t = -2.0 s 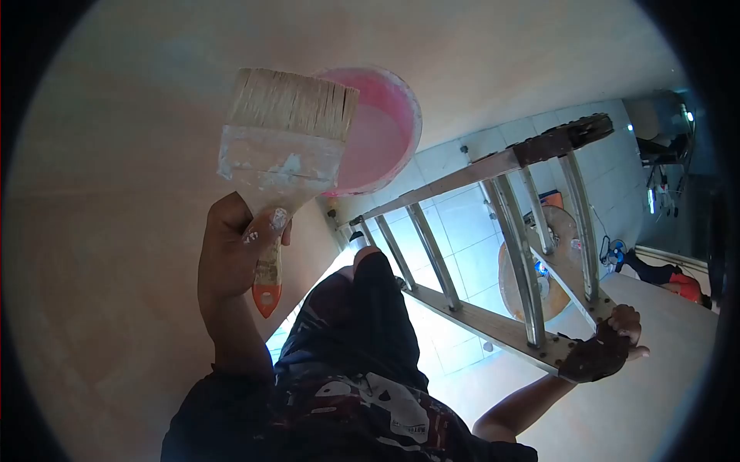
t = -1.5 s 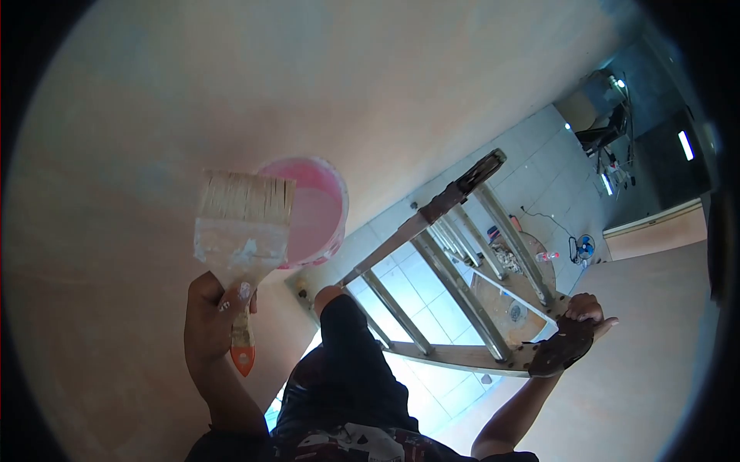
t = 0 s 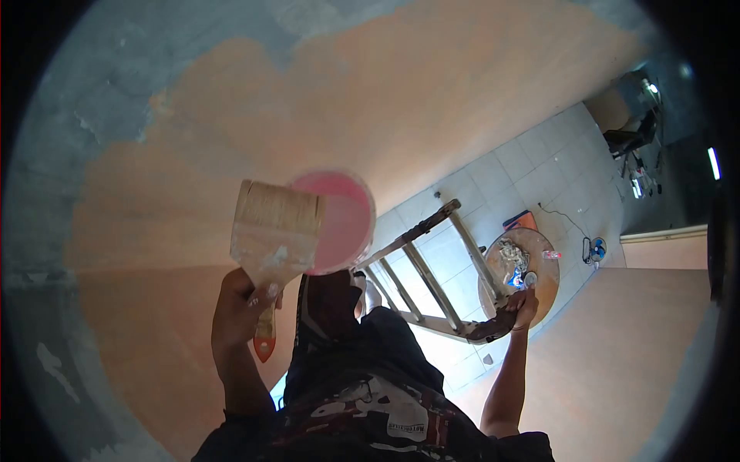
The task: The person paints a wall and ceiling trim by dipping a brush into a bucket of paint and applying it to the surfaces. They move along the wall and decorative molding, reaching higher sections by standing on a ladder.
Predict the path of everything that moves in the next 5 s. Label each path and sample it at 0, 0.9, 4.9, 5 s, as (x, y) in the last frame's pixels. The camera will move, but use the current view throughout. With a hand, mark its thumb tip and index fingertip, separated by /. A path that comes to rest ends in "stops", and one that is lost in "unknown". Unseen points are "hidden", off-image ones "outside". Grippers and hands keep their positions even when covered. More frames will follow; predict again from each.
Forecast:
wide paintbrush with orange-tipped handle: (273, 254) (296, 236) (110, 319) (81, 333)
pink plastic paint scoop with handle: (331, 222) (351, 202) (119, 269) (121, 276)
left hand: (275, 287)/(276, 291) (296, 270)/(301, 265) (135, 358)/(161, 350) (140, 356)/(169, 354)
right hand: (534, 284)/(520, 304) (406, 194)/(418, 205) (151, 372)/(121, 373) (124, 357)/(81, 347)

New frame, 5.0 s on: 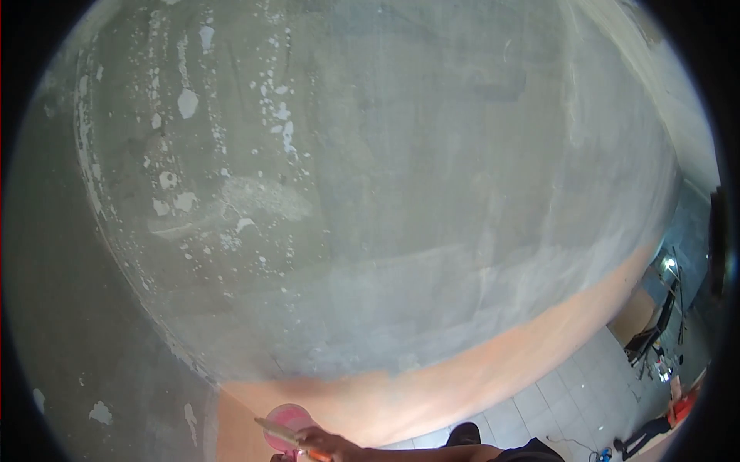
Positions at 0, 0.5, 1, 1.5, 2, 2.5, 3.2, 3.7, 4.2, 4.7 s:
wide paintbrush with orange-tipped handle: (291, 439) (333, 400) (306, 412) (293, 425) (296, 426) (296, 426) (296, 423) (297, 422) (308, 423) (316, 428)
pink plastic paint scoop with handle: (290, 424) (296, 438) (288, 437) (297, 437) (299, 438) (298, 438) (297, 435) (295, 436) (290, 439) (286, 442)
left hand: (283, 454)/(295, 460) (298, 458)/outside (299, 461)/outside (309, 459)/outside (312, 460)/outside (310, 460)/outside (306, 456)/outside (305, 457)/outside (302, 460)/outside outside
right hand: (307, 453)/(297, 444) (360, 403)/(362, 400) (323, 398)/(322, 397) (293, 424)/(292, 420) (299, 430)/(299, 424) (298, 427)/(298, 423) (297, 424)/(300, 421) (299, 423)/(301, 420) (315, 415)/(315, 412) (332, 418)/(329, 417)

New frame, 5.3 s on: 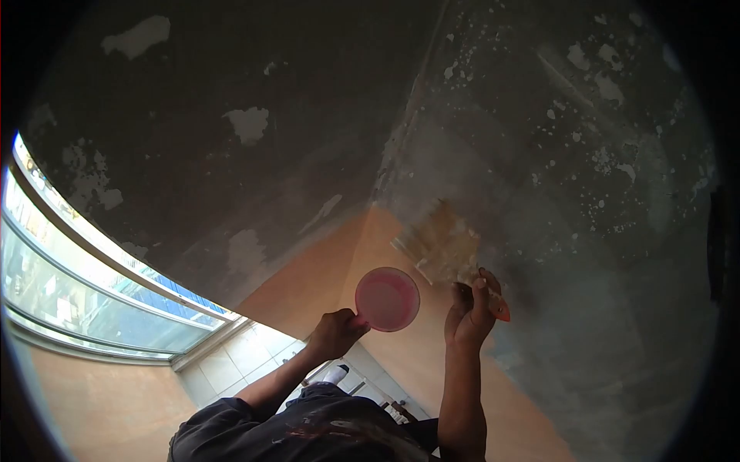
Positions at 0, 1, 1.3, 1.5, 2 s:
wide paintbrush with orange-tipped handle: (453, 259) outside hidden hidden hidden
right hand: (482, 279)/(482, 270) outside unknown

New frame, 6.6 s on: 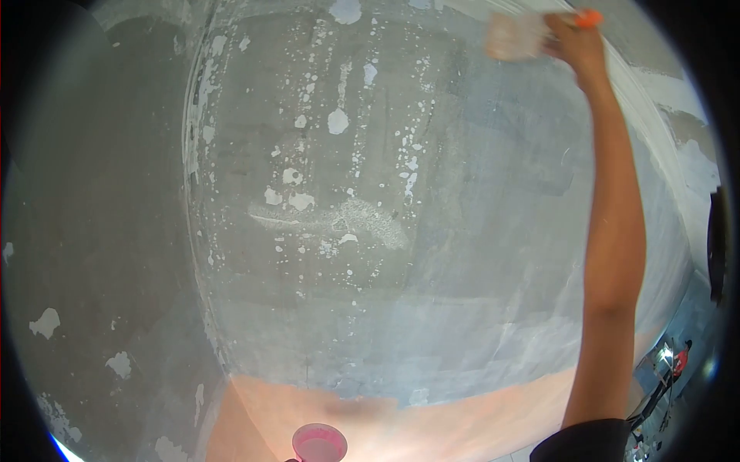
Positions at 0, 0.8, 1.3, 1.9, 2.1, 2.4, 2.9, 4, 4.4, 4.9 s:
wide paintbrush with orange-tipped handle: (533, 32) (223, 8) (239, 3) (533, 44) (520, 126) (326, 403) (295, 432) (336, 427) (315, 424) (315, 423)
pink plastic paint scoop with handle: (319, 445) (305, 447) (302, 446) (302, 447) (296, 440) (294, 437) (292, 444) (303, 435) stops
left hand: outside outside outside outside outside outside outside (308, 461)/outside stops
right hand: (548, 19)/(549, 19) outside outside (552, 27)/(548, 25) (566, 126)/(561, 108) (337, 400)/(334, 391) (294, 435)/(295, 433) (358, 418)/(352, 417) (317, 428)/(315, 424) (314, 424)/(312, 419)

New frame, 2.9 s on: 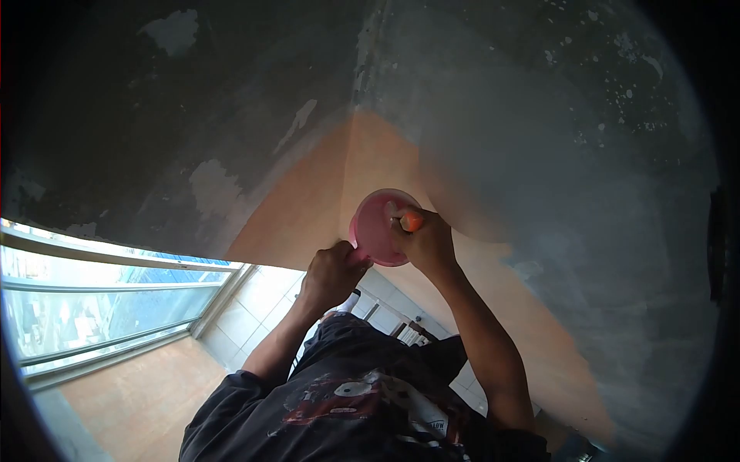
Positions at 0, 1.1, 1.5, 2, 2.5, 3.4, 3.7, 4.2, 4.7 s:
wide paintbrush with orange-tipped handle: (400, 216) (444, 239) (430, 222) (433, 221) (437, 226) (439, 234) (441, 228) (469, 146) outside
pink plastic paint scoop with handle: (384, 228) (403, 223) (404, 227) (402, 224) (402, 229) (399, 223) (402, 219) (406, 175) (379, 132)
left hand: (368, 264)/(352, 259) (387, 260)/(370, 256) (383, 261)/(369, 255) (381, 259)/(367, 253) (387, 260)/(371, 256) (384, 256)/(369, 252) (383, 253)/(370, 249) (380, 213)/(360, 218) (357, 170)/(344, 183)
right hand: (396, 219)/(399, 218) (475, 248)/(468, 240) (430, 228)/(431, 222) (431, 222)/(433, 214) (447, 227)/(446, 221) (464, 240)/(463, 234) (473, 240)/(463, 231) (504, 174)/(505, 162) outside

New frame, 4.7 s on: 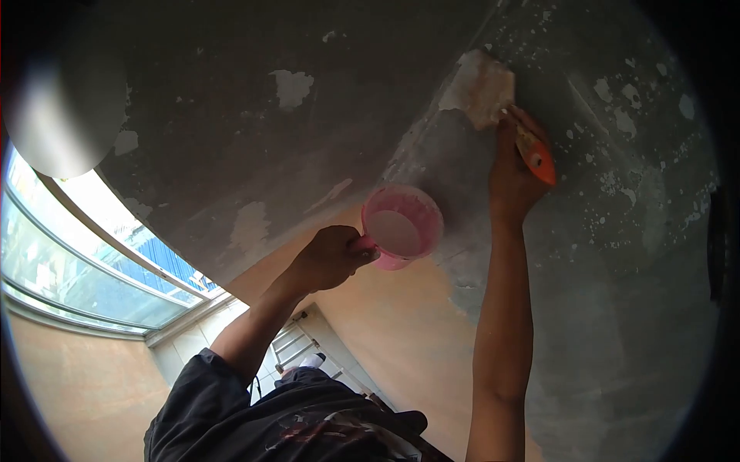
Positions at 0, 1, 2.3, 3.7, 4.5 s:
wide paintbrush with orange-tipped handle: (494, 102) (546, 44) hidden (422, 162) (428, 171)
pink plastic paint scoop with handle: (401, 225) (376, 269) (363, 269) (350, 287) (352, 292)
left hand: (377, 251)/(361, 258) (357, 294)/(340, 301) (346, 297)/(329, 305) (335, 313)/(321, 316) (337, 319)/(325, 318)
right hand: (507, 119)/(513, 113) (563, 54)/(570, 53) unknown

